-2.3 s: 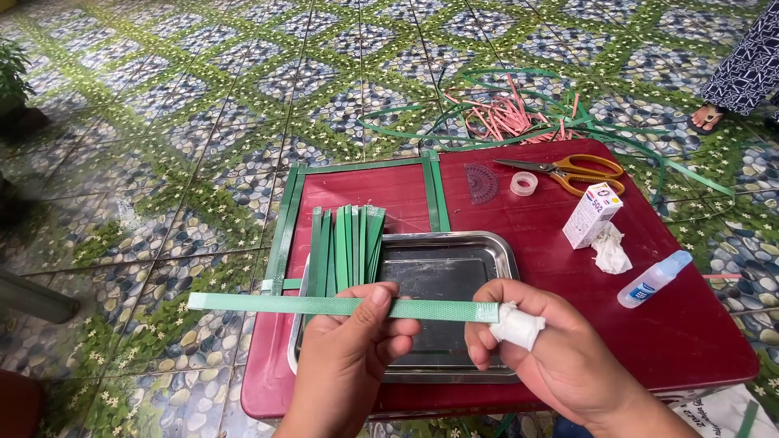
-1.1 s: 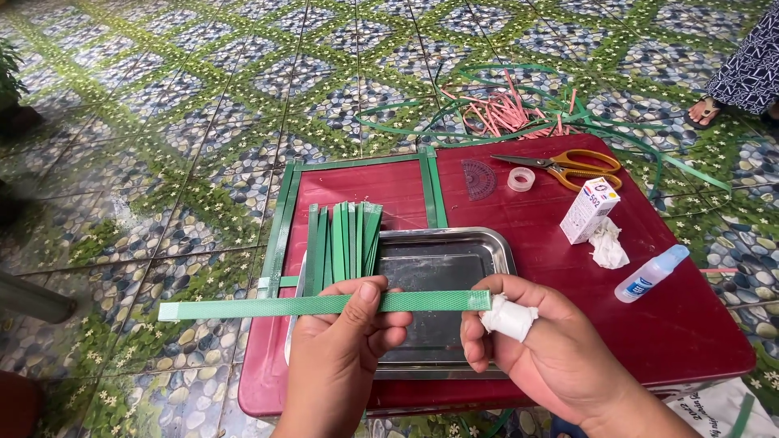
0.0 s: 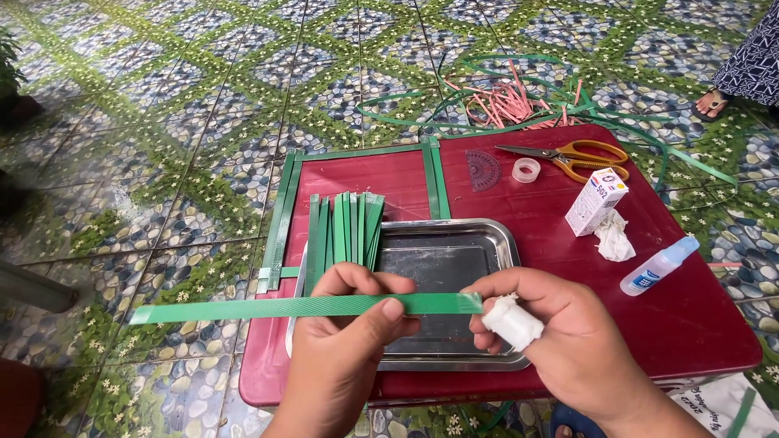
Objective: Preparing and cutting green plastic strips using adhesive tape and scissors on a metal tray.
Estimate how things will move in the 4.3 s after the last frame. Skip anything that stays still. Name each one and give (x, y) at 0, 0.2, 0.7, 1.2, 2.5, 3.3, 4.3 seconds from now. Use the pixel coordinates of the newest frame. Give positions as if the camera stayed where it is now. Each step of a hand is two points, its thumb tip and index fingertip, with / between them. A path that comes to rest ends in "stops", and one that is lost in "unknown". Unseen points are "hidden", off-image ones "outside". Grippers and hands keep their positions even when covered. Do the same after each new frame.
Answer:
green plastic strip: (307, 307) (280, 309) (253, 357) (240, 323) (237, 263) (245, 247) (249, 252)
piece of clear tape: (470, 302) (458, 307) (461, 299) (461, 316) (440, 322) (446, 336) (441, 345)
left hand: (396, 307)/(373, 296) (414, 310)/(397, 302) (425, 316)/(409, 312) (418, 312)/(408, 313) (406, 302)/(402, 271) (409, 308)/(412, 279) (413, 331)/(395, 296)
right hand: (483, 311)/(466, 296) (476, 319)/(467, 285) (476, 310)/(475, 297) (487, 323)/(479, 317) (465, 341)/(457, 338) (462, 333)/(458, 340) (456, 331)/(452, 341)

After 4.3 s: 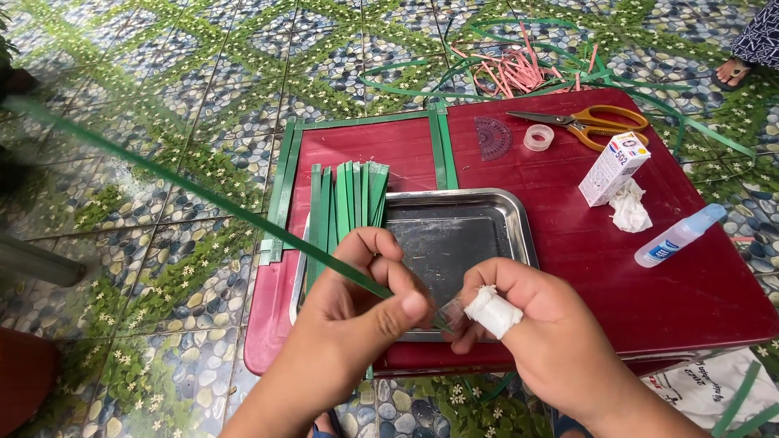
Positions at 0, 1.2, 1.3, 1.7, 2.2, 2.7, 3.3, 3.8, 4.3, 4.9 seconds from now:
green plastic strip: (243, 214) (227, 230) (266, 226) (271, 205) (243, 161) (400, 202) (365, 207) (352, 207) (377, 195) (387, 210)
piece of clear tape: (449, 314) (466, 283) (471, 280) (452, 290) (451, 285) (461, 286) (457, 294) hidden hidden (471, 293)
left hand: (421, 298)/(402, 262) (405, 278)/(395, 248) (405, 277)/(403, 258) (336, 254)/(338, 252) (339, 257)/(334, 246) (462, 301)/(458, 298) (455, 297)/(460, 290) (453, 293)/(450, 276) (459, 302)/(466, 280) (457, 292)/(454, 306)
right hand: (465, 300)/(460, 311) (496, 278)/(487, 279) (499, 270)/(492, 277) (495, 288)/(484, 295) (499, 276)/(490, 275) (475, 299)/(466, 287) (476, 296)/(460, 287) (471, 302)/(452, 279) (486, 297)/(467, 286) (485, 291)/(474, 289)

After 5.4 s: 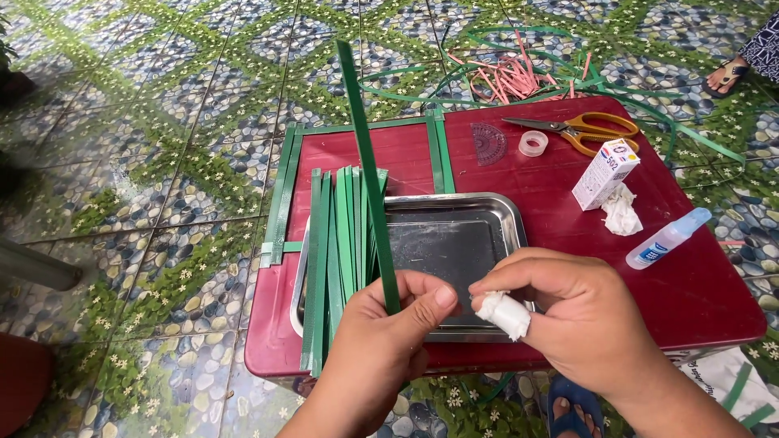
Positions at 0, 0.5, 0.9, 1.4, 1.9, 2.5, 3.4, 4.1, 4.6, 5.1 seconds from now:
green plastic strip: (377, 213) (389, 190) (392, 190) (353, 172) (378, 184) (427, 187) (332, 178) (322, 232) (342, 271) (325, 263)
piece of clear tape: hidden hidden hidden (485, 287) (470, 312) hidden hidden hidden hidden hidden
left hand: (447, 288)/(449, 301) (457, 305)/(463, 322) (446, 303)/(472, 299) (434, 289)/(445, 267) (457, 305)/(459, 324) (455, 299)/(467, 318) (400, 264)/(416, 281) (388, 256)/(400, 234) (405, 264)/(417, 256) (379, 252)/(388, 244)
right hand: (478, 307)/(470, 290) (463, 324)/(444, 278) (479, 305)/(479, 295) (498, 312)/(482, 303) (456, 332)/(448, 286) (488, 307)/(454, 298) (484, 430)/(485, 429) (452, 318)/(433, 298) (484, 280)/(470, 269) (505, 267)/(500, 250)

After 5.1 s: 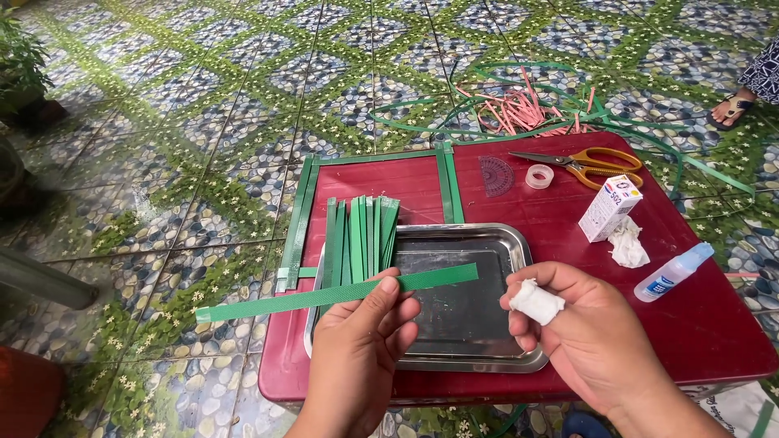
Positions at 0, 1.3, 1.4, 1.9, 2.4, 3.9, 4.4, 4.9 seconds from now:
green plastic strip: (341, 293) (385, 317) (434, 377) (480, 380) (473, 400) (453, 391) (448, 377) (444, 375)
glue bottle with blue cap: (673, 273) (673, 273) (673, 273) (673, 273) (673, 273) (673, 273) (673, 273) (651, 267)
left hand: (393, 284)/(401, 276) (434, 310)/(435, 291) (468, 350)/(480, 326) (494, 358)/(484, 330) (490, 362)/(493, 357) (459, 330)/(461, 329) (454, 328)/(458, 324) (451, 328)/(456, 327)
right hand: (515, 300)/(509, 283) (503, 297)/(475, 298) (505, 296)/(489, 292) (490, 319)/(478, 314) (491, 320)/(484, 305) unknown

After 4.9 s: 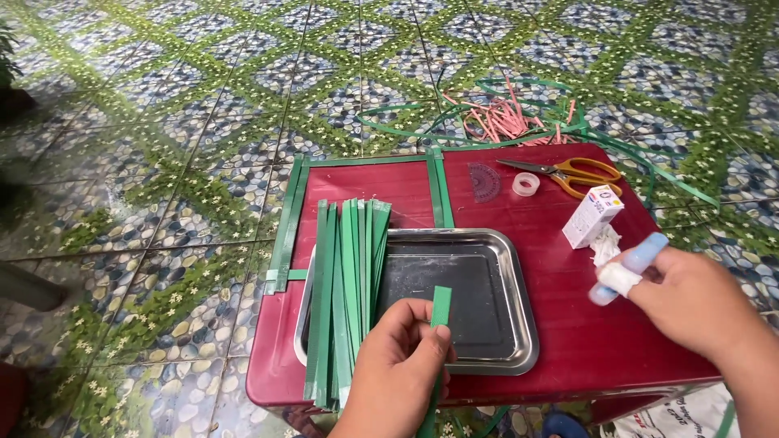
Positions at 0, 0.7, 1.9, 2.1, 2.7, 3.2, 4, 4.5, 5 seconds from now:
green plastic strip: (437, 371) (429, 315) (432, 310) (435, 312) (416, 308) (430, 320) (397, 321) (399, 321) (405, 320)
roll of clear tape: (526, 184) (526, 184) (526, 184) (526, 184) (506, 250) (483, 327) (458, 329) (458, 337) (460, 342)
glue bottle with blue cap: (629, 268) (629, 263) (666, 275) stops
left hand: (444, 326)/(448, 325) (434, 317)/(442, 318) (435, 316)/(443, 318) (439, 321)/(446, 320) (422, 316)/(440, 308) (467, 337)/(463, 297) (463, 335)/(451, 323) (463, 338)/(462, 316) (464, 341)/(463, 321)
right hand: (605, 273)/(604, 270) (615, 267)/(602, 259) (644, 236)/(656, 207) (543, 279)/(537, 249) (523, 198)/(523, 183) (501, 347)/(477, 343) (470, 349)/(466, 305) (463, 367)/(468, 332) (459, 374)/(487, 365)

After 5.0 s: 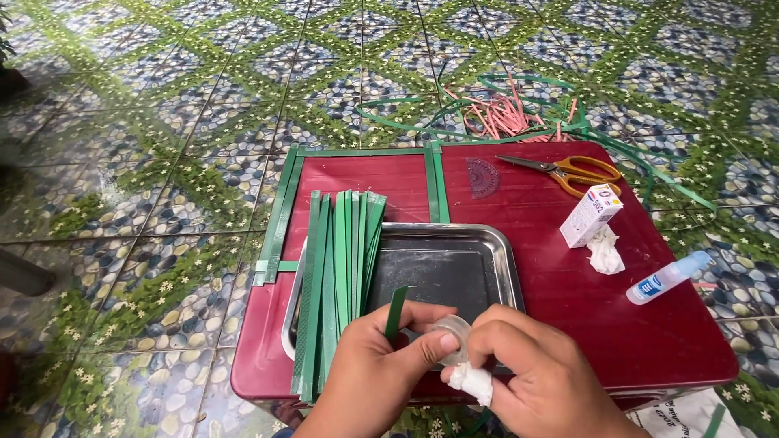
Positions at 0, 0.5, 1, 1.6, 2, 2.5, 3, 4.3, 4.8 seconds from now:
roll of clear tape: (450, 339) (448, 341) (451, 344) (451, 343) (449, 341) (452, 343) (449, 344) (452, 324) (467, 319)
left hand: (455, 339)/(455, 319) (454, 339)/(455, 320) (455, 341)/(457, 321) (454, 341)/(454, 321) (452, 339)/(453, 320) (455, 340)/(455, 322) (454, 341)/(453, 322) (449, 330)/(444, 294) (443, 331)/(439, 335)
right hand: (448, 373)/(477, 365) (451, 375)/(471, 342) (452, 375)/(481, 351) (450, 379)/(466, 335) (450, 376)/(473, 342) (449, 381)/(473, 347) (446, 382)/(471, 344) (456, 344)/(462, 321) (496, 331)/(476, 310)

